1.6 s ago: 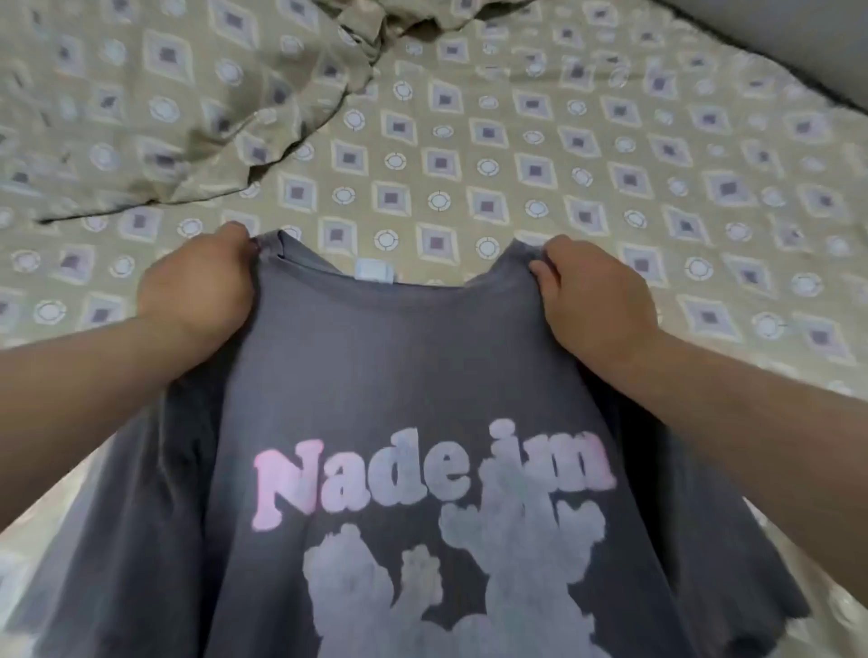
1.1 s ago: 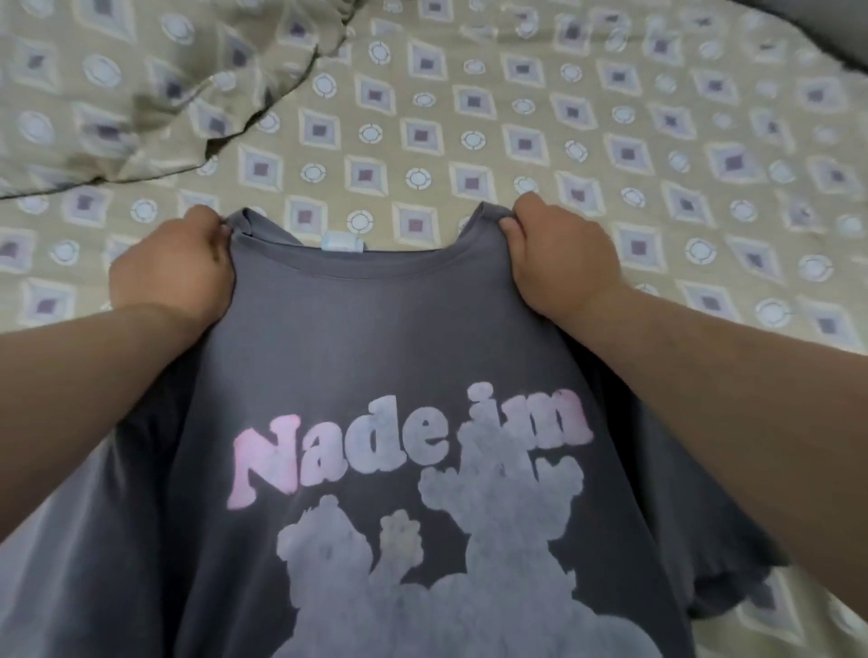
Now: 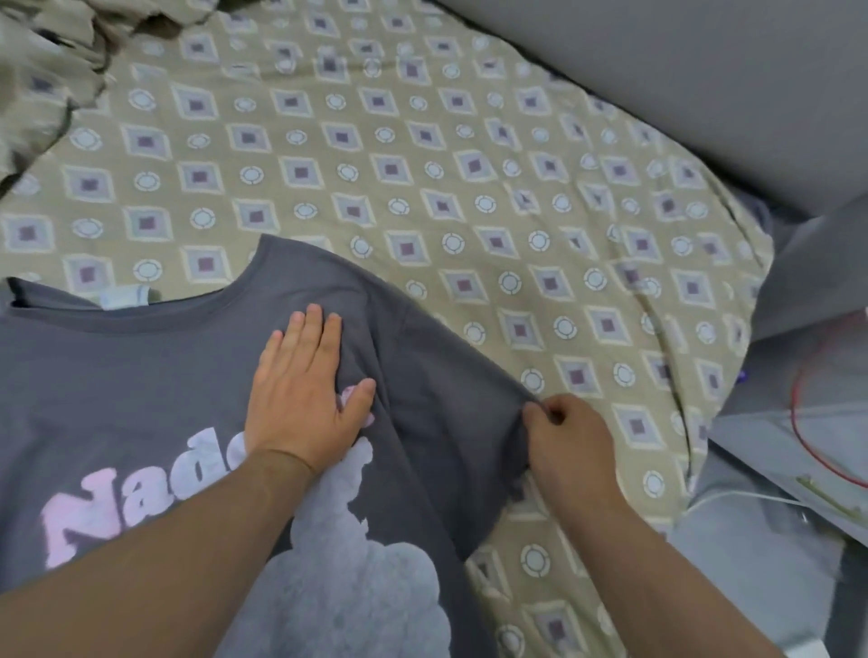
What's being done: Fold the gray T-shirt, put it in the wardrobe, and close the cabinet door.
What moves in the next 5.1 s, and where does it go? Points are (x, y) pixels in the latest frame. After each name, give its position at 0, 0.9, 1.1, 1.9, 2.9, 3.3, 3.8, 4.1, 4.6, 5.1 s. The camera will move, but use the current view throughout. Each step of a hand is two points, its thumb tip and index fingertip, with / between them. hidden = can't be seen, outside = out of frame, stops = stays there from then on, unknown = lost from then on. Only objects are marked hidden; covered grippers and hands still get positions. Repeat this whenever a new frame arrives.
gray T-shirt: (231, 529) (249, 521) (247, 526) (194, 565) (151, 564) (135, 571) (160, 562) (218, 530) (235, 546) outside
left hand: (364, 376)/(329, 314) (383, 392)/(336, 320) (384, 396)/(339, 322) outside outside outside outside (20, 500)/(35, 447) (33, 494)/(37, 434) outside
right hand: (527, 405)/(533, 427) (563, 362)/(561, 381) (534, 376)/(533, 357) (239, 519)/(238, 474) (94, 590)/(103, 503) (99, 587)/(119, 501) (101, 581)/(122, 502) (103, 583)/(125, 493) (92, 588)/(104, 494) (405, 570)/(385, 582)

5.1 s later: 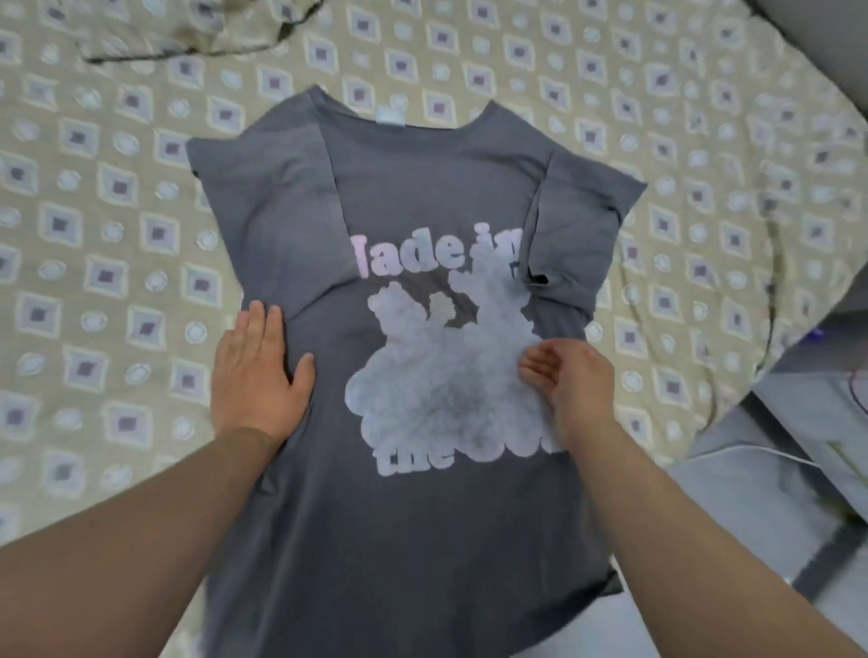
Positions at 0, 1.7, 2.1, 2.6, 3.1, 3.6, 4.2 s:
gray T-shirt: (420, 380) (412, 233) (406, 240) (418, 267) (427, 274) (432, 270) (425, 241)
left hand: (305, 355)/(269, 311) (220, 212)/(221, 219) (271, 329)/(267, 336) (228, 387)/(235, 384) (293, 190)/(306, 163) (271, 126)/(256, 155) (226, 81)/(172, 61)
right hand: (548, 351)/(536, 351) (595, 202)/(587, 209) (570, 317)/(569, 339) (624, 364)/(610, 358) (594, 164)/(599, 143) (623, 145)/(616, 174) (585, 134)/(618, 128)

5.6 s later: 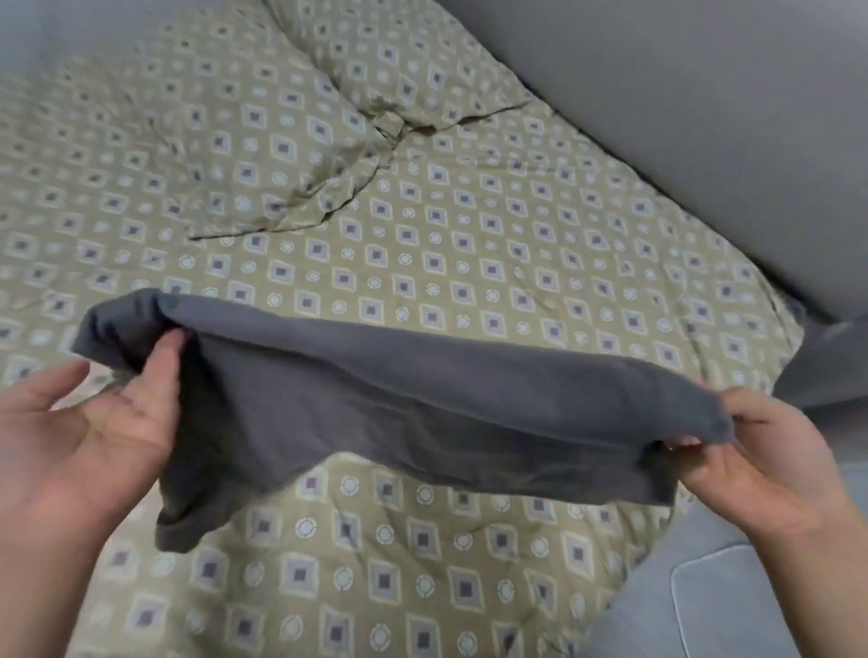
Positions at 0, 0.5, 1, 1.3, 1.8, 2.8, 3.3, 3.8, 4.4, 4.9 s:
gray T-shirt: hidden (396, 450) (396, 446) (396, 440) (394, 442) (401, 435) (399, 421) (413, 466) (348, 469) (329, 459)

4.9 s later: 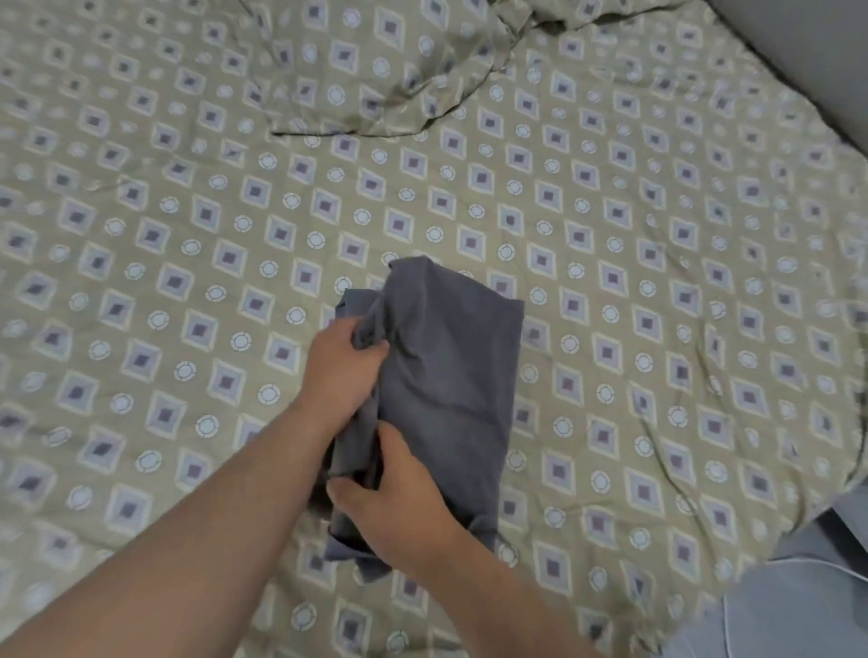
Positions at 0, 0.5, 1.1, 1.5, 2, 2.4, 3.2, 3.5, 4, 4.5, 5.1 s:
gray T-shirt: (427, 407) (409, 415) (402, 486) (413, 418) (407, 416) (410, 408) (479, 402) hidden hidden hidden hidden
left hand: (380, 342)/(385, 342) (369, 485)/(350, 450) (338, 575)/(337, 581) (382, 386)/(366, 345) (345, 371)/(364, 360) (343, 330)/(321, 350) (356, 367)/(370, 382) unknown
right hand: (333, 473)/(342, 447) (444, 514)/(449, 511) (501, 561)/(506, 524) (486, 396)/(499, 370) (500, 389)/(488, 379) (497, 350)/(493, 365) (645, 325)/(585, 354) unknown

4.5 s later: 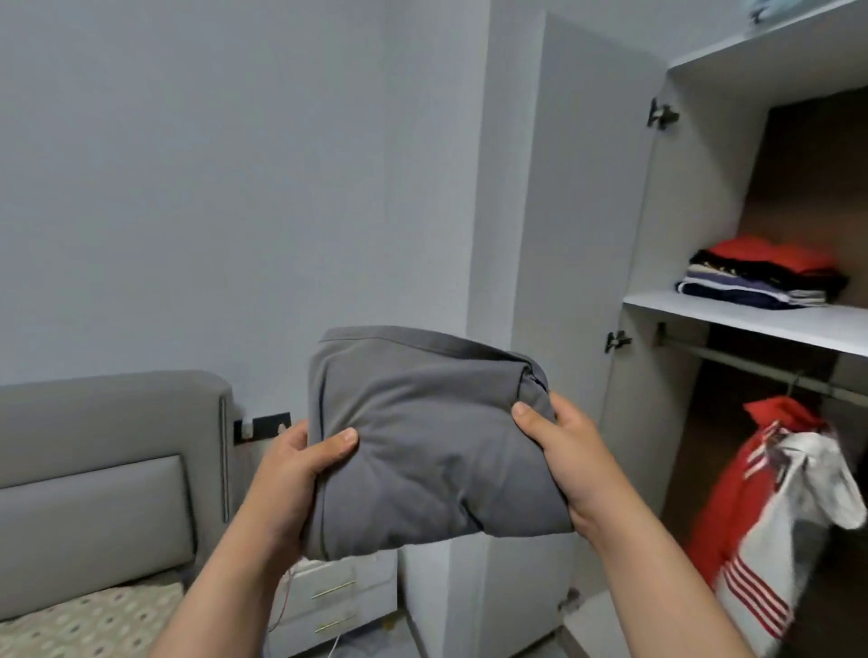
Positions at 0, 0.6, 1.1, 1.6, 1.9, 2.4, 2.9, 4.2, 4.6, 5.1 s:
gray T-shirt: (431, 442) (629, 379) (632, 312) (710, 283) (747, 261) (771, 221) (761, 239) (758, 246) (751, 245) (751, 245)
left hand: (354, 446)/(359, 429) (572, 372)/(566, 368) (594, 311)/(600, 311) (673, 285)/(677, 283) (709, 258)/(709, 261) (747, 207)/(740, 208) (740, 234)/(734, 232) (752, 241)/(750, 243) (761, 277)/(756, 281) (783, 319)/(790, 316)
right hand: (512, 407)/(504, 397) (701, 364)/(690, 353) (712, 324)/(697, 309) (780, 278)/(772, 271) (796, 247)/(799, 244) (813, 224)/(824, 217) (797, 243)/(798, 235) (785, 273)/(806, 259) (822, 310)/(835, 292) (850, 346)/(859, 322)

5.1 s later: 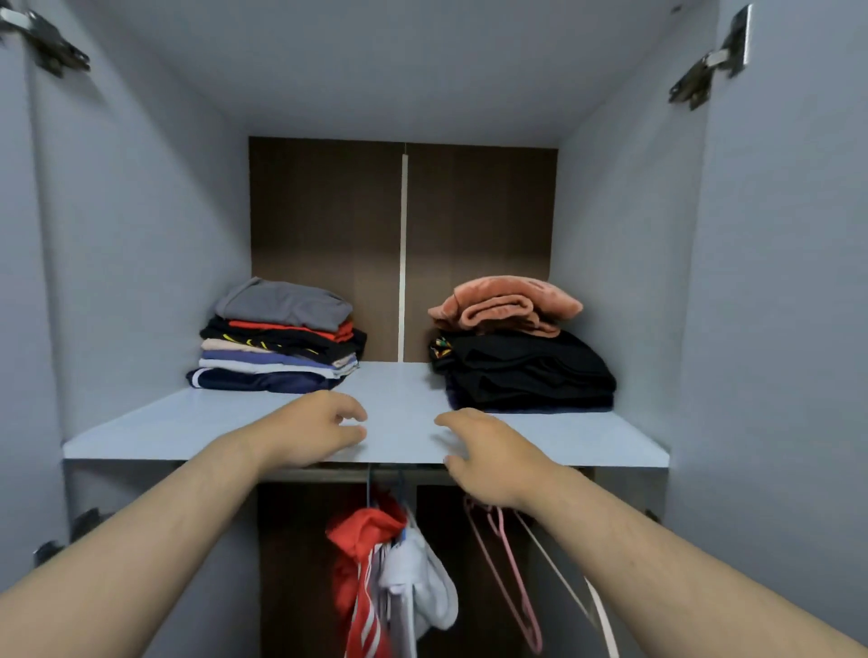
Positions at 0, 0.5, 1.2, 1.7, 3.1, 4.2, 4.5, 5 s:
white wardrobe door with black handle: (780, 366) (780, 366) (780, 366) (780, 366) (695, 537) (619, 483) (607, 487) (609, 475)
plain white wardrobe door: (24, 366) (24, 366) (24, 366) (24, 366) (24, 366) outside outside outside
left hand: (362, 427)/(365, 415) (298, 543)/(310, 491) outside outside outside outside unknown
right hand: (446, 453)/(437, 411) (469, 545)/(448, 483) outside outside outside outside outside outside

